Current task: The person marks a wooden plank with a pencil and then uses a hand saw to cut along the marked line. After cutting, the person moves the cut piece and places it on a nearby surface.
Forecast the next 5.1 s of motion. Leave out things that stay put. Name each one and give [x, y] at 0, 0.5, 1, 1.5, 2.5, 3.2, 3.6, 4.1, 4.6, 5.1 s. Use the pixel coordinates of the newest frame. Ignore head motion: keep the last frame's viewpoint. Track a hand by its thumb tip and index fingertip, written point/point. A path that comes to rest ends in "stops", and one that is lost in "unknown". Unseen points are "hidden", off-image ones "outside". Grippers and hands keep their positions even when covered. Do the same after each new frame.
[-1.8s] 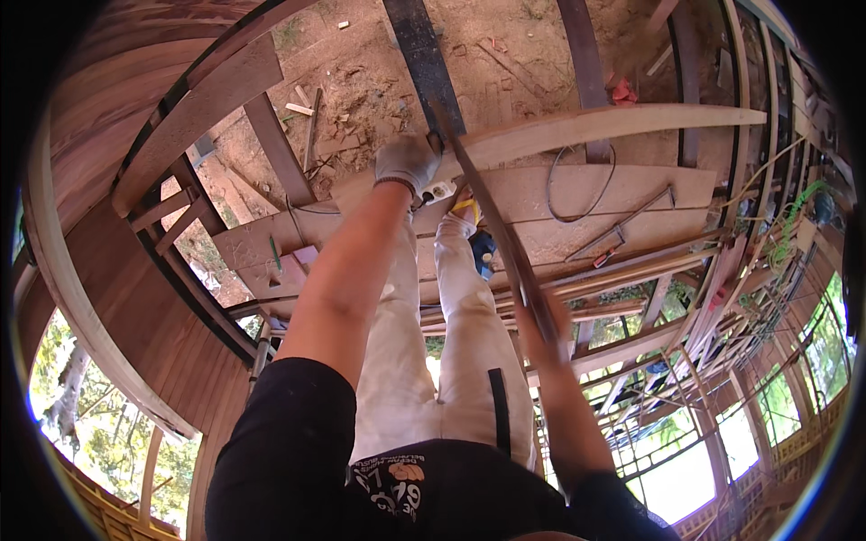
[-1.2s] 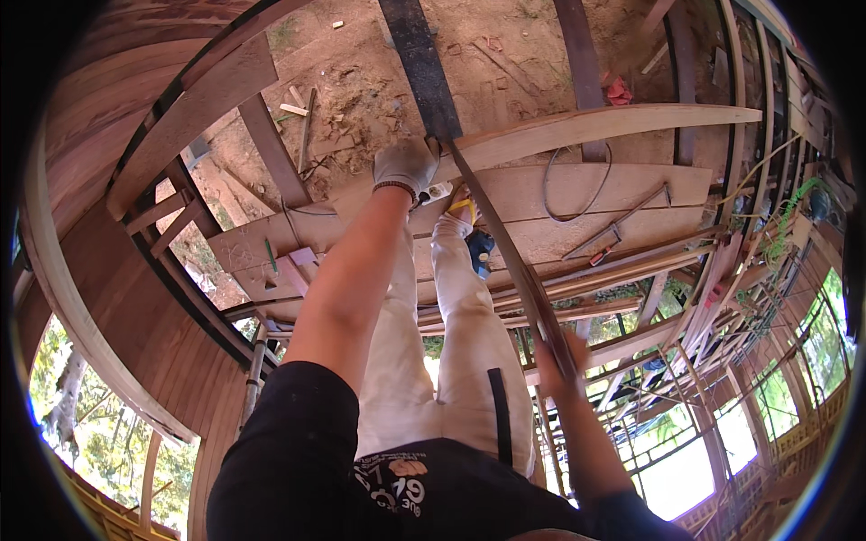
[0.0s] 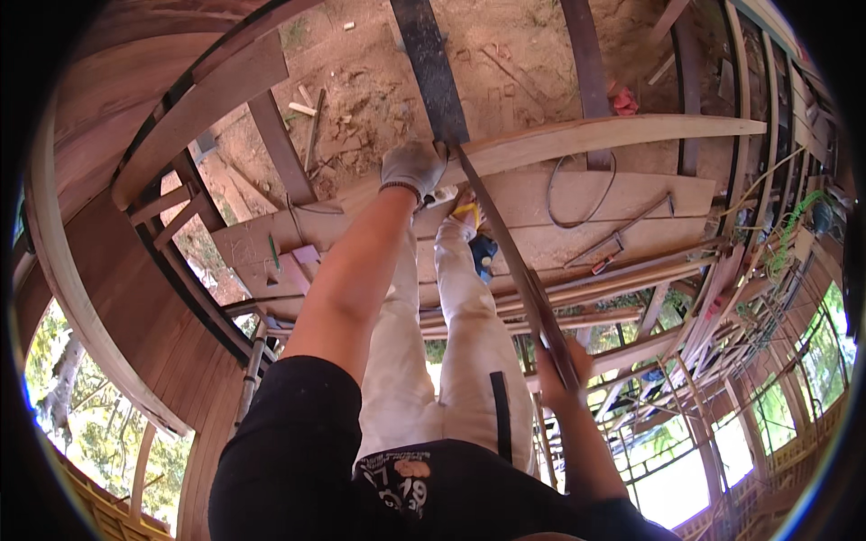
hand saw with wooden handle: [514, 260] [522, 272] [518, 264] [504, 238] [470, 151] [527, 331] [520, 324] [521, 300] [516, 291] [506, 262]
long pale wooden plank: [605, 133] [607, 132] [601, 131] [601, 133] [614, 137] [637, 132] [634, 128] [627, 137] [618, 137] [621, 141]
short wooden block: [368, 192] [369, 192] [368, 195] [369, 197] [373, 188] [425, 179] [423, 176] [386, 192] [379, 202] [376, 206]
right hand: [537, 343]/[542, 331] [542, 356]/[546, 338] [547, 358]/[549, 340] [525, 305]/[529, 298] [487, 224]/[491, 221] [530, 372]/[531, 365] [524, 376]/[527, 371] [529, 370]/[529, 355] [532, 355]/[535, 351] [521, 333]/[521, 325]

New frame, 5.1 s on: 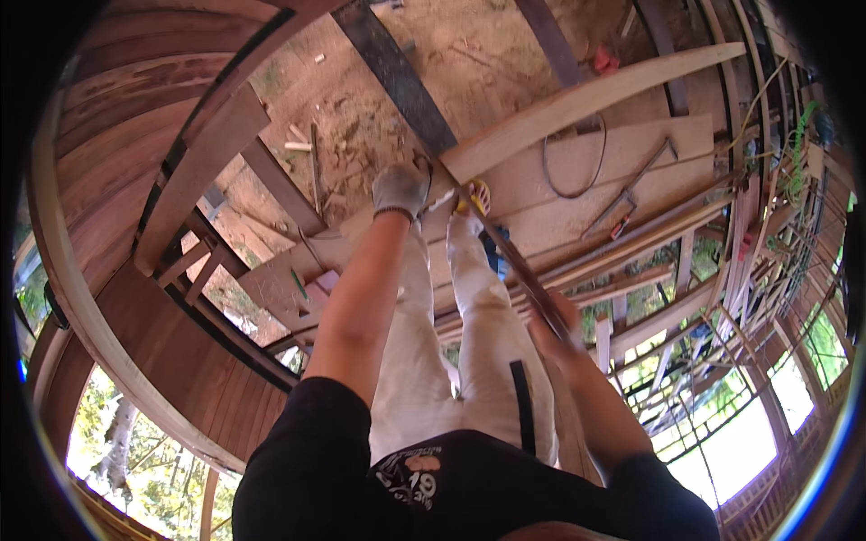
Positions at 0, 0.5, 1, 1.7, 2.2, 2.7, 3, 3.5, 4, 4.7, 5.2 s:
hand saw with wooden handle: [503, 243] [471, 203] [467, 191] [521, 294] [487, 269] [536, 323] [584, 367] [577, 376] [621, 381] [616, 344] [624, 332]
long pale wooden plank: [589, 97] [593, 100] [593, 101] [590, 97] [590, 97] [637, 99] [611, 87] [629, 87] [680, 85] [681, 160] [553, 103]
short wooden block: [372, 219] [376, 216] [371, 214] [412, 190] [415, 246] [516, 323] [572, 357] [563, 361] [607, 362] [574, 336] [587, 330]
left hand: [421, 160]/[411, 177] [427, 153]/[415, 168] [422, 154]/[410, 171] [406, 157]/[393, 174] [388, 181]/[417, 187] [505, 185]/[479, 131] [479, 172]/[477, 114] [477, 167]/[469, 123] [464, 174]/[463, 138] [183, 371]/[212, 371] [203, 279]/[223, 274]
right hand: [533, 310]/[532, 301] [499, 266]/[506, 268] [488, 252]/[494, 252] [536, 338]/[543, 338] [463, 322]/[482, 312] [496, 372]/[515, 342] [544, 387]/[554, 373] [523, 399]/[534, 391] [561, 399]/[569, 393] [550, 371]/[567, 359] [571, 368]/[592, 354]

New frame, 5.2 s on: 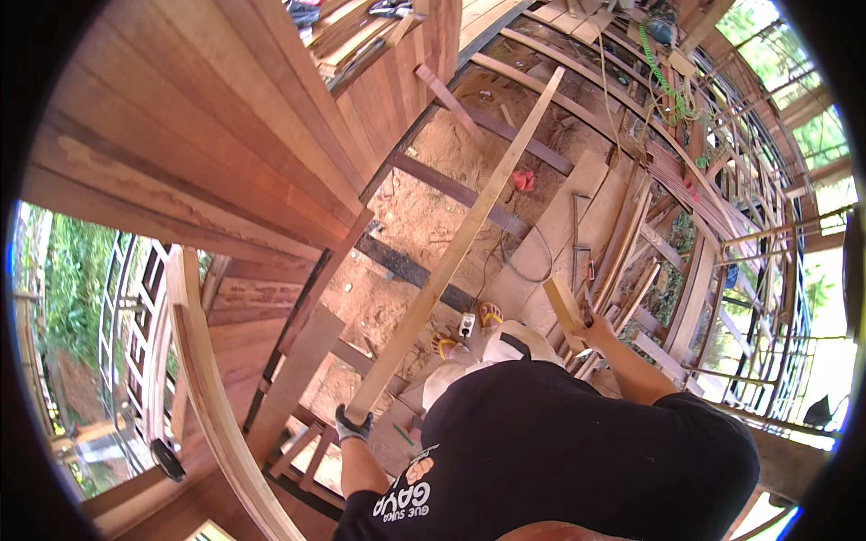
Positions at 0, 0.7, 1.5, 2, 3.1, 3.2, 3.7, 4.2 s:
hand saw with wooden handle: [583, 295] [574, 295] [586, 314] [570, 326] [535, 226] [531, 217] [465, 231] [436, 220]
long pale wooden plank: [467, 233] [470, 200] [510, 230] [472, 239] [472, 239] [472, 239] [491, 212] [512, 195]
short wooden block: [564, 311] [555, 312] [559, 329] [542, 335] [535, 212] [517, 205] [439, 223] [417, 233]
left hand: [338, 405]/[351, 403] [366, 374]/[373, 374] [369, 361]/[374, 363] [354, 383]/[359, 385] [442, 335]/[437, 345] [450, 328]/[444, 334] [468, 271]/[458, 269] [460, 260]/[448, 255]
right hand: [573, 334]/[584, 322] [561, 336]/[574, 324] [560, 350]/[573, 344] [542, 357]/[556, 354] [459, 281]/[462, 268] [462, 269]/[465, 257] [457, 254]/[465, 243] [437, 262]/[440, 248]

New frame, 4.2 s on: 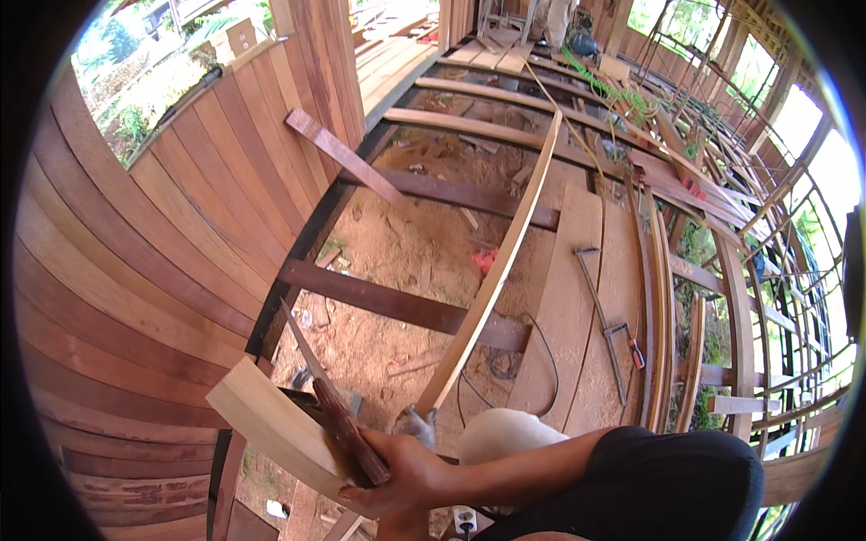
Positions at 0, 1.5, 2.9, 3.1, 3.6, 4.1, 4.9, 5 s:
hand saw with wooden handle: [325, 390] [347, 419] outside outside outside outside hidden hidden
long pale wooden plank: [494, 281] [324, 481] stops
short wooden block: [284, 430] [316, 456] outside outside hidden hidden hidden hidden
left hand: [431, 415]/[409, 409] [342, 499]/[327, 489] outside unknown
right hand: [349, 496]/[354, 453] [374, 512]/[379, 473] outside outside [465, 404]/[444, 377] outside unknown

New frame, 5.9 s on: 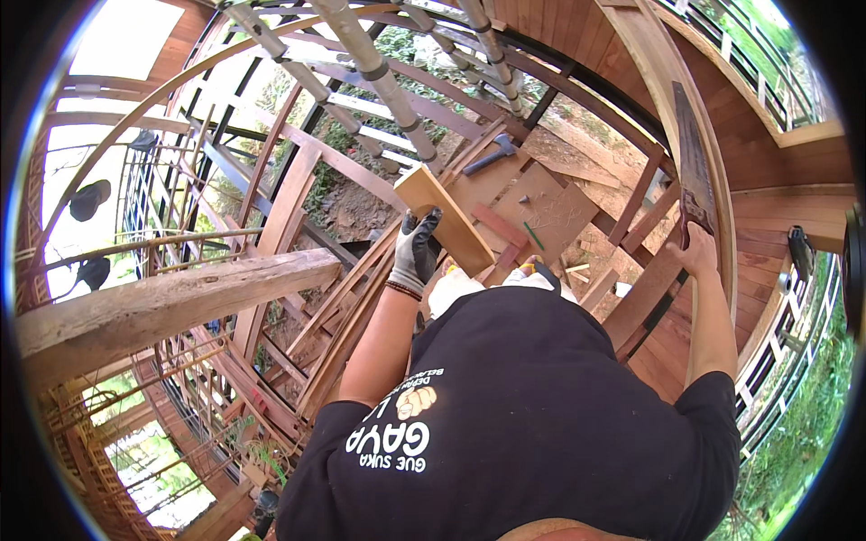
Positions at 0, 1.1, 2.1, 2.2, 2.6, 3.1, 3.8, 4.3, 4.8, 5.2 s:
hand saw with wooden handle: [694, 169] [700, 175] [709, 219] [709, 219] [709, 219] hidden hidden hidden hidden hidden
short wooden block: [444, 220] [446, 239] [518, 273] [514, 294] [483, 386] [412, 492] [381, 537] outside outside outside
left hand: [434, 213]/[432, 201] [435, 214]/[459, 223] [531, 271]/[531, 281] [524, 298]/[525, 306] [487, 394]/[481, 387] [411, 497]/[413, 489] [377, 537]/[380, 535] outside outside outside
right hand: [678, 246]/[691, 224] [688, 239]/[699, 236] [425, 417]/[422, 422] [377, 392]/[372, 394] [349, 338]/[344, 333] [317, 398]/[315, 392] [324, 401]/[321, 399] [317, 466]/[317, 461] outside outside

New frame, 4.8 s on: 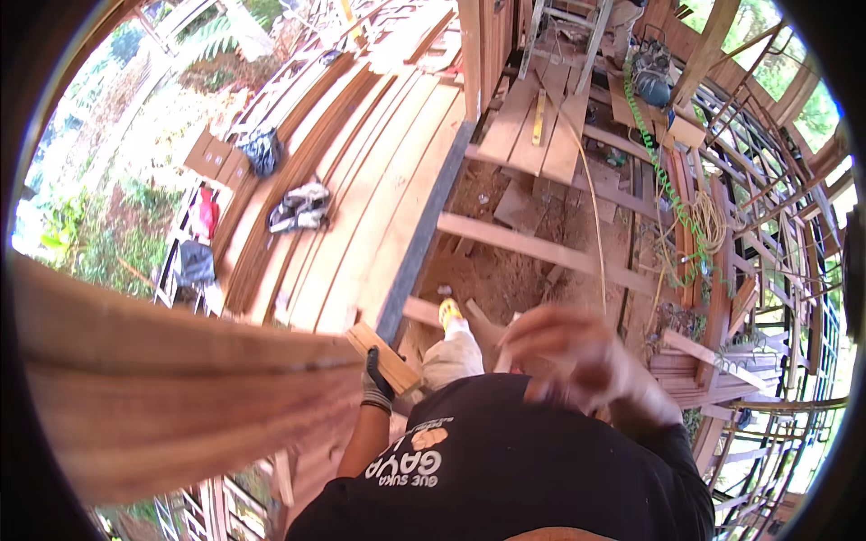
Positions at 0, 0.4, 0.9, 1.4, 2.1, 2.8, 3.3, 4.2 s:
short wooden block: [383, 358] [329, 235] [322, 148] [320, 114] [358, 29] outside outside outside
left hand: [373, 348]/[383, 346] [323, 225]/[331, 232] [320, 140]/[324, 148] [311, 112]/[328, 112] [354, 27]/[362, 30] outside outside outside
right hand: [529, 392]/[514, 353] [390, 49]/[371, 39] [452, 137]/[455, 135] [477, 91]/[477, 93] [456, 76]/[457, 80] [450, 38]/[453, 41] outside outside/[431, 2]

